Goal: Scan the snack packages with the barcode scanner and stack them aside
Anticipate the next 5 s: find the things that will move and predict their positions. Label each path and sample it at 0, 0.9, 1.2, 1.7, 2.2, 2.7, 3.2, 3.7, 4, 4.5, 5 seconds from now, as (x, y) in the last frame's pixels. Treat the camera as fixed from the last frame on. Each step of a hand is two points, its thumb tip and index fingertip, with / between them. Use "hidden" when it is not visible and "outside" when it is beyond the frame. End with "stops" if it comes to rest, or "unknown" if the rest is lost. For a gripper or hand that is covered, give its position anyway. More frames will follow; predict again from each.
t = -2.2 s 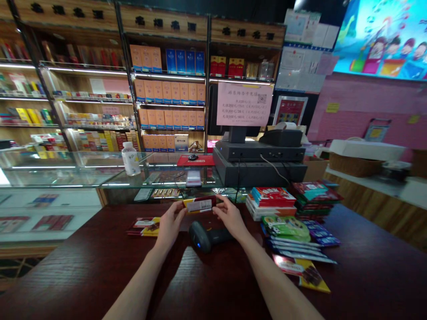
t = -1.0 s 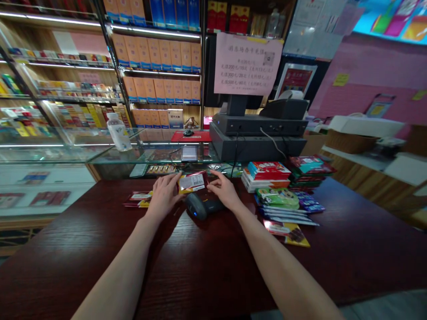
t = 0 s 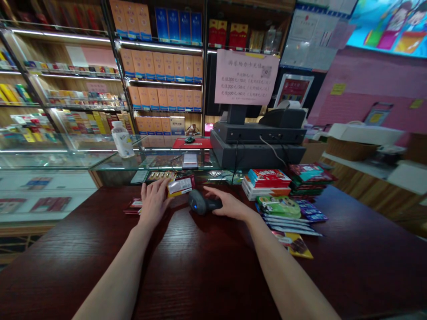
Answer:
yellow and maroon chocolate packet: (180, 186) (179, 185) (179, 183) (185, 183) (191, 187) (188, 186) (173, 180) (146, 190) (142, 197) (139, 204) (140, 206)
black handheld barcode scanner: (204, 204) (204, 199) (200, 213) (201, 217) stops
left hand: (171, 196)/(170, 179) (170, 195)/(170, 177) (171, 194)/(168, 177) (174, 194)/(172, 176) (179, 197)/(181, 179) (172, 195)/(176, 176) (159, 185)/(160, 179) (135, 193)/(136, 191) (129, 201)/(130, 198) (125, 207)/(125, 202) (125, 208)/(125, 204)
right hand: (215, 213)/(203, 187) (214, 211)/(206, 182) (212, 224)/(198, 196) (209, 223)/(199, 200) (208, 192)/(205, 181) (204, 192)/(200, 181) (190, 182)/(189, 175) (162, 187)/(166, 178) (158, 196)/(163, 184) (156, 210)/(159, 194) (157, 212)/(160, 195)

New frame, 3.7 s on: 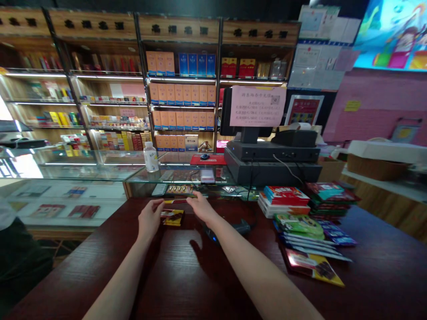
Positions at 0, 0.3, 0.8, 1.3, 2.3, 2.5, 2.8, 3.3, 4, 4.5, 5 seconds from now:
yellow and maroon chocolate packet: (175, 201) (171, 207) (168, 213) stops
red snack packet with blue edge: (286, 195) (286, 195) (286, 195) (286, 195) (286, 195) (286, 195) (286, 195) (286, 195) (290, 196) (287, 195) (271, 191)
left hand: (164, 203)/(163, 202) (159, 210)/(158, 208) (155, 216)/(154, 212) (154, 217)/(153, 213) (180, 201)/(182, 196) (196, 197)/(198, 192) (227, 194)/(228, 189) (261, 199)/(262, 191) (276, 205)/(274, 193) (275, 203)/(273, 191) (258, 200)/(257, 190)
right hand: (187, 199)/(189, 191) (182, 207)/(185, 197) (179, 221)/(182, 206) (180, 223)/(182, 208) (208, 201)/(206, 189) (223, 199)/(220, 188) (250, 196)/(246, 185) (295, 195)/(290, 184) (307, 200)/(301, 189) (304, 201)/(300, 190) (290, 200)/(285, 188)

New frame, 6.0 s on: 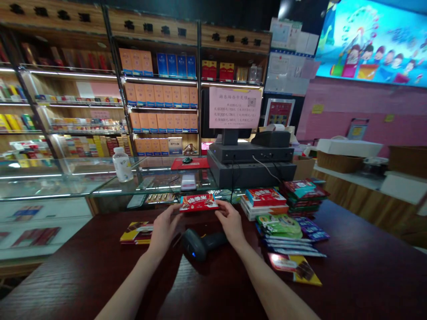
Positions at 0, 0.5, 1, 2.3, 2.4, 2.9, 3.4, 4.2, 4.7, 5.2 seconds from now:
black handheld barcode scanner: (203, 244) (203, 244) (203, 244) (200, 242) (200, 241) (201, 226) (199, 229) (203, 239) stops
red snack packet with blue edge: (198, 203) (197, 205) (199, 210) (180, 210) (179, 210) (179, 209) (178, 209) (178, 207) (187, 210) (184, 208)
left hand: (181, 215)/(183, 206) (181, 217)/(180, 201) (182, 219)/(182, 198) (163, 221)/(167, 200) (162, 222)/(167, 200) (162, 221)/(166, 199) (161, 221)/(166, 200) (161, 219)/(164, 200) (167, 220)/(174, 201) (163, 220)/(170, 195)
right hand: (218, 211)/(215, 202) (217, 206)/(214, 203) (217, 204)/(214, 202) (213, 250)/(199, 232) (214, 249)/(199, 233) (211, 237)/(201, 211) (208, 241)/(200, 210) (213, 253)/(202, 218) (208, 215)/(207, 202) (202, 211)/(200, 200)

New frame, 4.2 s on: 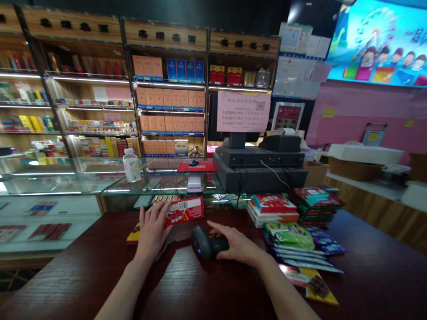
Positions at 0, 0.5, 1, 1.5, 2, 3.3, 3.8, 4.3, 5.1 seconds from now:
red snack packet with blue edge: (185, 210) (194, 214) (191, 211) (167, 206) (155, 209) (154, 218) stops
left hand: (167, 221)/(171, 202) (174, 223)/(181, 204) (169, 222)/(177, 198) (148, 209)/(149, 199) (135, 208)/(139, 206) (132, 222)/(139, 219) (126, 219)/(131, 226) (127, 228)/(131, 224) (156, 213)/(161, 207)
right hand: (219, 260)/(208, 222) (215, 219)/(213, 206) (208, 215)/(206, 204) (184, 211)/(185, 201) (171, 209)/(168, 212) (166, 213)/(170, 213) (164, 219)/(164, 220) (160, 225)/(162, 223) (182, 216)/(180, 206)

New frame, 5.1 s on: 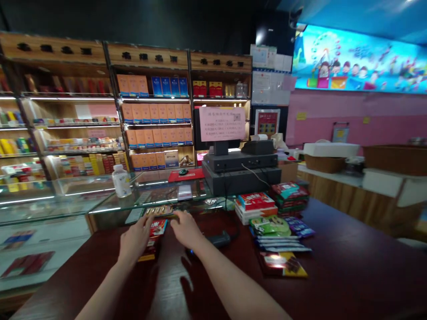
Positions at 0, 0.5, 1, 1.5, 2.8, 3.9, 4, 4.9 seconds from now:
red snack packet with blue edge: (256, 201) (256, 201) (256, 201) (256, 199) (213, 203) (188, 212) (188, 213) (190, 217)
left hand: (149, 224)/(154, 218) (201, 206)/(201, 207) (237, 204)/(234, 204) (249, 210)/(243, 200) (203, 215)/(200, 203) (172, 223)/(174, 215) (173, 224)/(174, 212) (175, 227)/(173, 207)
right hand: (174, 222)/(172, 214) (223, 210)/(220, 202) (261, 201)/(257, 193) (266, 202)/(264, 194) (229, 206)/(225, 198) (206, 214)/(204, 210) (207, 213)/(204, 210) (209, 210)/(207, 206)

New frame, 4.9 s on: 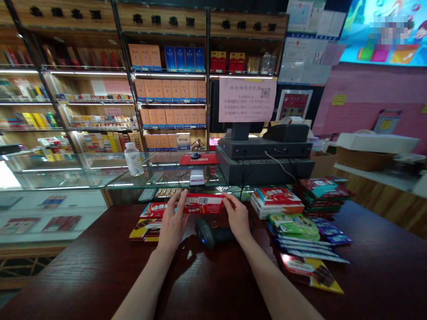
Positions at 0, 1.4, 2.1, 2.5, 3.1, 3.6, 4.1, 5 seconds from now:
black handheld barcode scanner: (213, 235) (212, 234) (210, 214) (209, 216) (211, 224) (211, 233) stops
red snack packet with blue edge: (203, 204) (188, 201) (186, 202) (187, 202) (186, 201) (186, 200) (193, 203) (198, 204)
left hand: (185, 212)/(185, 192) (173, 214)/(173, 193) (173, 213)/(172, 193) (172, 213)/(172, 192) (172, 212)/(170, 193) (172, 211)/(169, 192) (178, 213)/(178, 193) (181, 214)/(179, 192)
right hand: (225, 199)/(221, 194) (224, 245)/(211, 220) (220, 228)/(214, 198) (219, 230)/(212, 199) (221, 236)/(212, 205) (223, 244)/(209, 215) (223, 209)/(221, 195) (216, 212)/(213, 196)

